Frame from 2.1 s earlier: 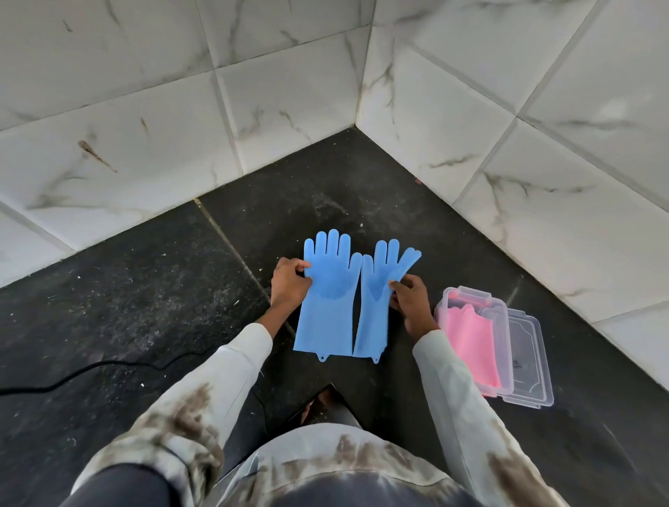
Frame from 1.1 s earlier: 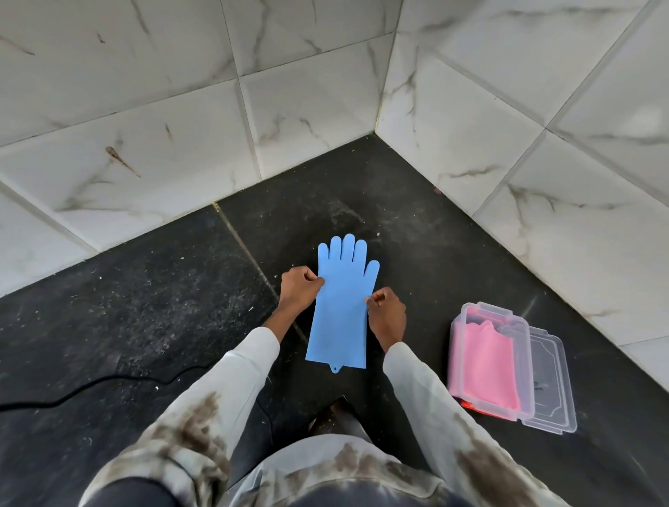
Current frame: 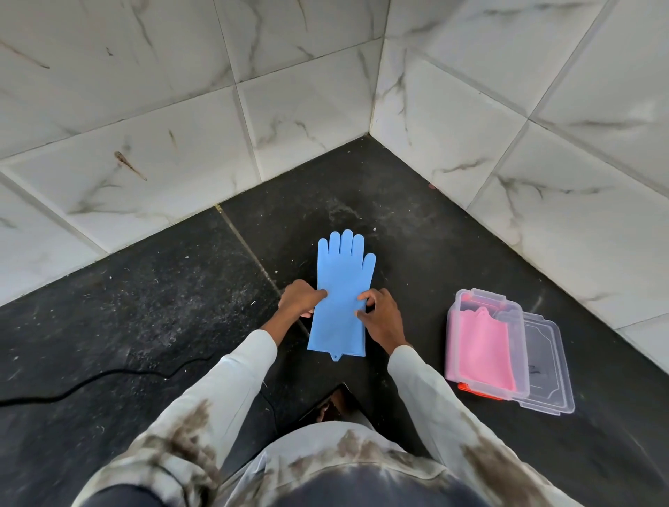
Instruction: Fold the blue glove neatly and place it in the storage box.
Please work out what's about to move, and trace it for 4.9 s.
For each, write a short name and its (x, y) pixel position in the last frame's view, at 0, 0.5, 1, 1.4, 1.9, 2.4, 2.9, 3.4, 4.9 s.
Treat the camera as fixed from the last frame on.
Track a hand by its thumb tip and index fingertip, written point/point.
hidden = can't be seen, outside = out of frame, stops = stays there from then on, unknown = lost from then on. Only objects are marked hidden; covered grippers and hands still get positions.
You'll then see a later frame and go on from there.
blue rubber glove: (341, 296) (342, 295) (344, 276) (343, 284) (342, 277) (345, 274) (346, 274) (379, 261) (493, 338)
blue rubber glove: (342, 294) (343, 293) (345, 273) (344, 280) (342, 275) (345, 274) (346, 273) (379, 261) (493, 338)
left hand: (326, 291)/(319, 301) (320, 314)/(339, 288) (333, 287)/(335, 288) (329, 277)/(323, 296) (328, 270)/(320, 289) (329, 269)/(319, 268) (337, 258)/(327, 259) (367, 243)/(359, 248) (487, 325)/(481, 289)
right hand: (359, 308)/(363, 299) (369, 304)/(364, 298) (361, 316)/(362, 298) (364, 290)/(369, 286) (362, 273)/(366, 283) (364, 270)/(370, 277) (363, 269)/(373, 276) (399, 249)/(403, 267) (510, 333)/(527, 328)

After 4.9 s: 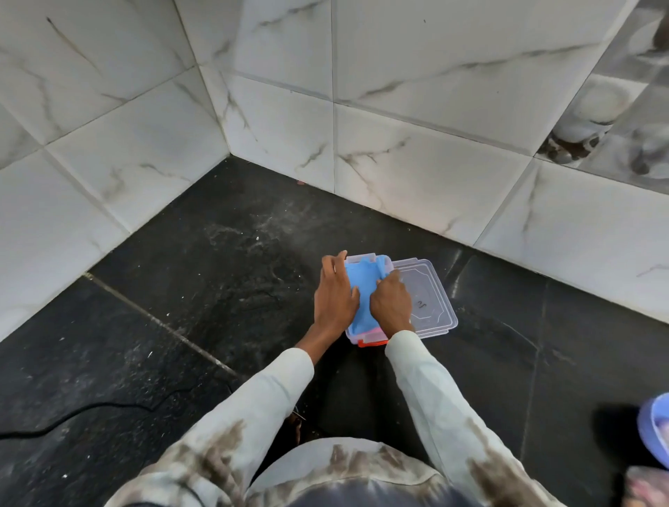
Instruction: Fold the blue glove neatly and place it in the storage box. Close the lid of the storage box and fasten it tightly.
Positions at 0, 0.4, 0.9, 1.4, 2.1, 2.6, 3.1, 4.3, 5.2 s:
blue rubber glove: (364, 292) (365, 294) (375, 303) (366, 288) (375, 300) (383, 302) (376, 314) hidden hidden
blue rubber glove: (364, 292) (365, 294) (375, 303) (366, 288) (375, 300) (383, 302) (376, 314) hidden hidden
clear plastic lid: (422, 299) (422, 299) (422, 299) (422, 299) (421, 299) (415, 282) (374, 241) (369, 295) (370, 292)
left hand: (358, 283)/(344, 255) (361, 304)/(359, 283) (353, 300)/(360, 281) (365, 308)/(364, 283) (356, 296)/(357, 281) (373, 285)/(368, 276) (361, 257)/(363, 259) (349, 296)/(338, 293) (354, 298)/(348, 300)
right hand: (380, 283)/(394, 272) (375, 288)/(381, 287) (387, 274)/(378, 268) (368, 298)/(384, 279) (427, 318)/(457, 308) (427, 280)/(432, 282) (379, 266)/(391, 260) (403, 294)/(405, 298) (400, 304)/(409, 315)

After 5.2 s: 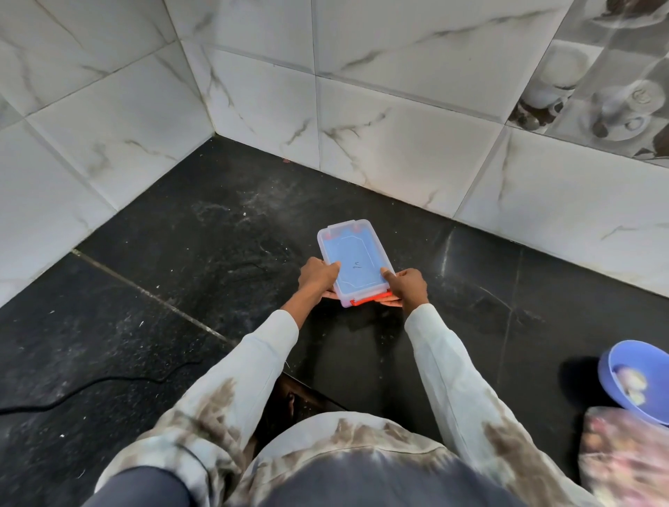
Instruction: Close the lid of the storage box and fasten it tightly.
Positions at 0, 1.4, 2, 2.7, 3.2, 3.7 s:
clear storage box with red latches: (356, 268) (347, 290) (342, 287) (337, 247) (356, 203) (364, 192)
clear plastic lid: (354, 260) (345, 286) (341, 283) (336, 237) (355, 191) (363, 180)
left hand: (338, 263)/(333, 267) (331, 268)/(326, 270) (329, 260)/(319, 265) (303, 240)/(293, 237) (329, 210)/(325, 192) (330, 202)/(331, 178)
right hand: (382, 269)/(391, 280) (368, 255)/(377, 268) (375, 248)/(377, 251) (372, 239)/(372, 252) (376, 209)/(386, 209) (372, 208)/(390, 199)

